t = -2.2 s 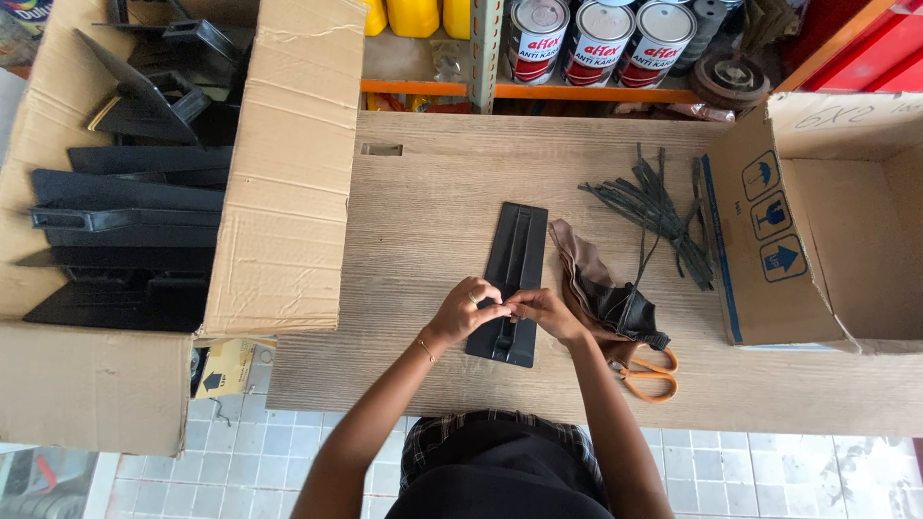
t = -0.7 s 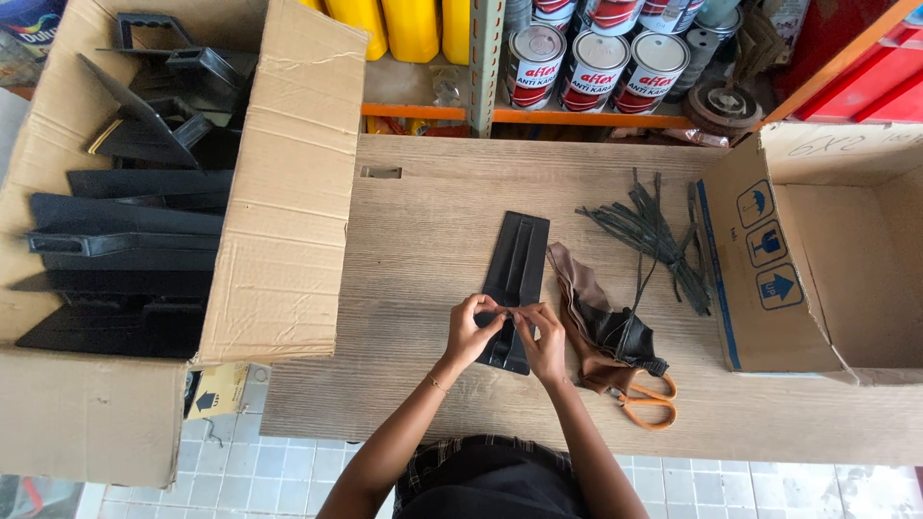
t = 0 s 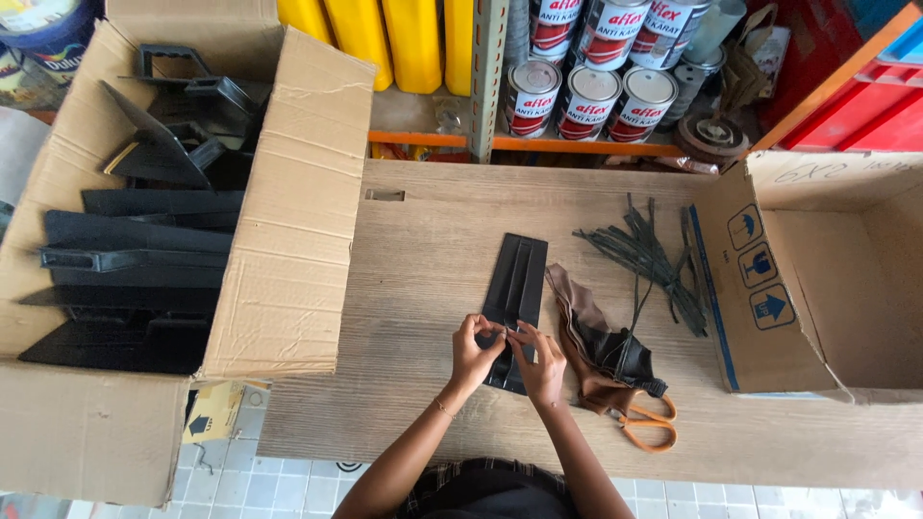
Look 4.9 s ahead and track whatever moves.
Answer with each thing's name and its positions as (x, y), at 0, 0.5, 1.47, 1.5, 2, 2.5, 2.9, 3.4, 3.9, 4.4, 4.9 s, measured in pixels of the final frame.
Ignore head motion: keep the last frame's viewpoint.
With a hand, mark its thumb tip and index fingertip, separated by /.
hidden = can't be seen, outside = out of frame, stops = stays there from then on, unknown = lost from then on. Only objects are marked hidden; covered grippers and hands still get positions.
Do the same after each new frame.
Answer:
left hand: (503, 335)/(490, 329) (508, 336)/(490, 331) (503, 325)/(487, 331) (504, 325)/(488, 331) (505, 328)/(490, 338) (506, 329)/(488, 334) (507, 330)/(494, 323) (511, 337)/(514, 326) (513, 337)/(511, 330) (521, 338)/(515, 337) (513, 337)/(509, 330)
right hand: (513, 338)/(519, 320) (514, 336)/(538, 339) (509, 334)/(517, 332) (508, 334)/(515, 332) (508, 334)/(521, 331) (513, 334)/(524, 338) (518, 335)/(541, 342) (522, 333)/(547, 337) (520, 332)/(545, 335) (536, 318)/(561, 319) (514, 334)/(512, 334)

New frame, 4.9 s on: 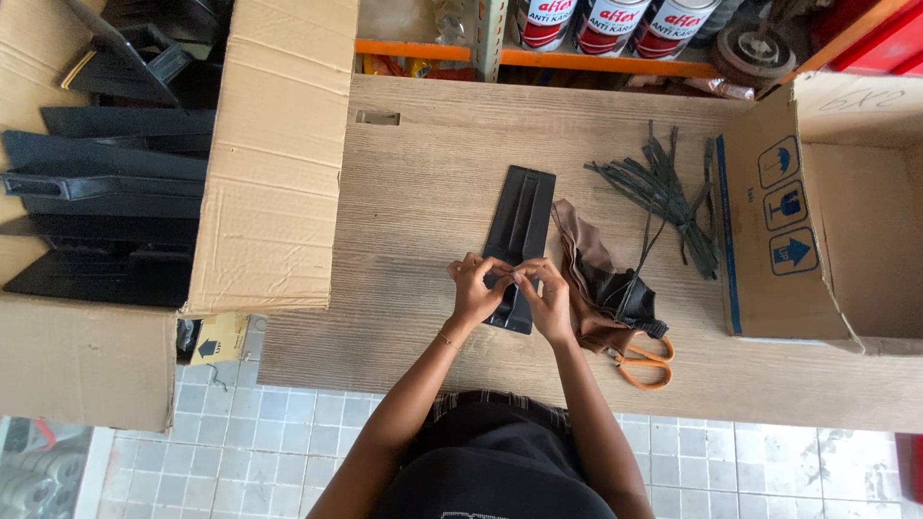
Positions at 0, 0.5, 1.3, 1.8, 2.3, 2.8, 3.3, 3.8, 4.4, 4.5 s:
black plastic plastering trowel: (516, 247) (515, 245) (518, 242) (518, 243) (506, 244) (483, 227) (508, 163) outside outside outside
left hand: (514, 277)/(511, 270) (485, 283)/(494, 259) (533, 277)/(534, 258) (532, 273)/(535, 259) (473, 286)/(476, 292) (478, 265)/(474, 238) (505, 115)/(501, 110) outside outside outside
right hand: (516, 274)/(513, 274) (514, 298)/(511, 299) (499, 336)/(507, 331) (501, 343)/(501, 327) (496, 309)/(490, 304) (481, 263)/(459, 240) (502, 113)/(489, 102) outside outside outside

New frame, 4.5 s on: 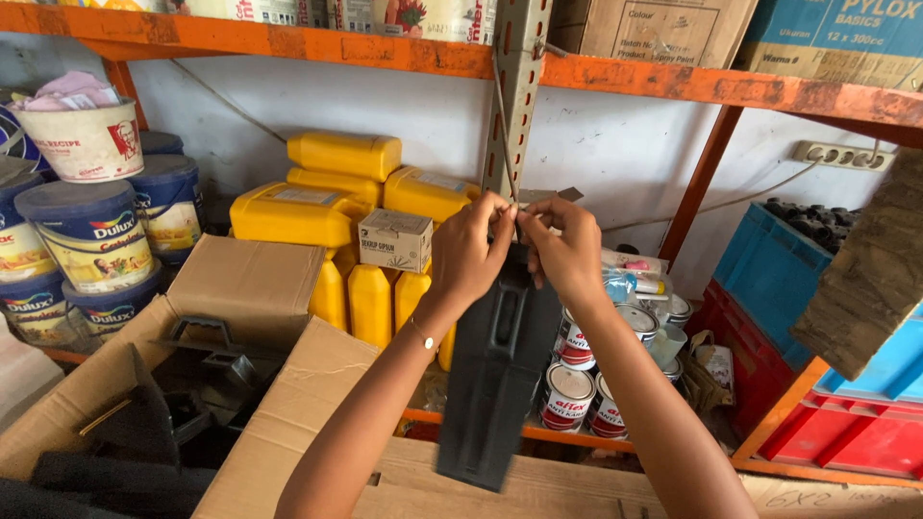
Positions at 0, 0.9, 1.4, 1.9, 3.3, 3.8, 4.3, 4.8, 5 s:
black plastic plastering trowel: (496, 363) (466, 329) (462, 299) (496, 329) (495, 343) (499, 356) stops
left hand: (516, 209)/(506, 219) (467, 179)/(470, 188) (513, 189)/(508, 196) (533, 245)/(527, 250) (515, 267)/(509, 263) (482, 488)/(478, 454) outside outside outside
right hand: (525, 214)/(521, 220) (468, 201)/(466, 207) (517, 210)/(512, 214) (545, 269)/(538, 276) (528, 267)/(527, 260) (479, 478)/(486, 445) outside outside outside

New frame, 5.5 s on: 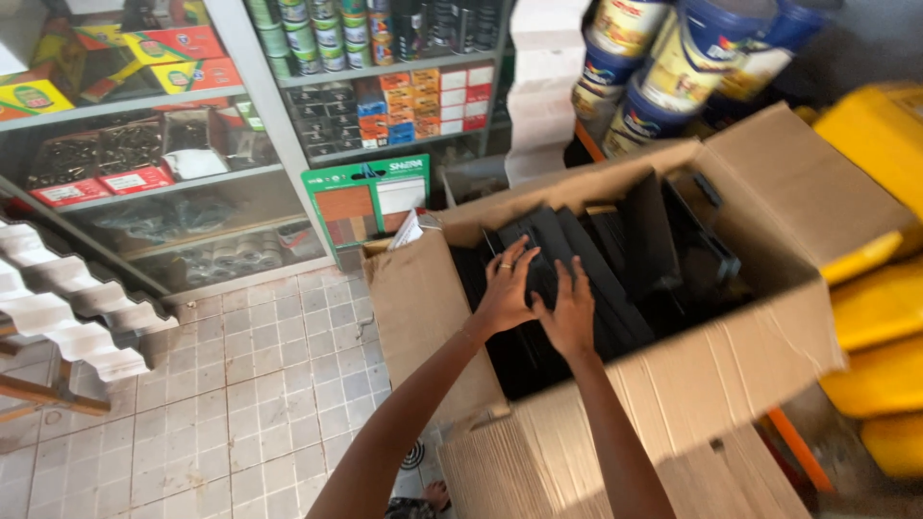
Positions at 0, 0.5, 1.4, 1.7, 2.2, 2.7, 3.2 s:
black plastic plastering trowel: (570, 288) (575, 271) (677, 230) (808, 416) outside outside outside
left hand: (535, 302)/(538, 247) (554, 257)/(522, 236) (689, 341)/(679, 228) outside/(798, 446) outside outside outside
right hand: (536, 295)/(559, 262) (534, 272)/(561, 239) (647, 298)/(710, 249) (743, 504)/(860, 474) outside outside outside

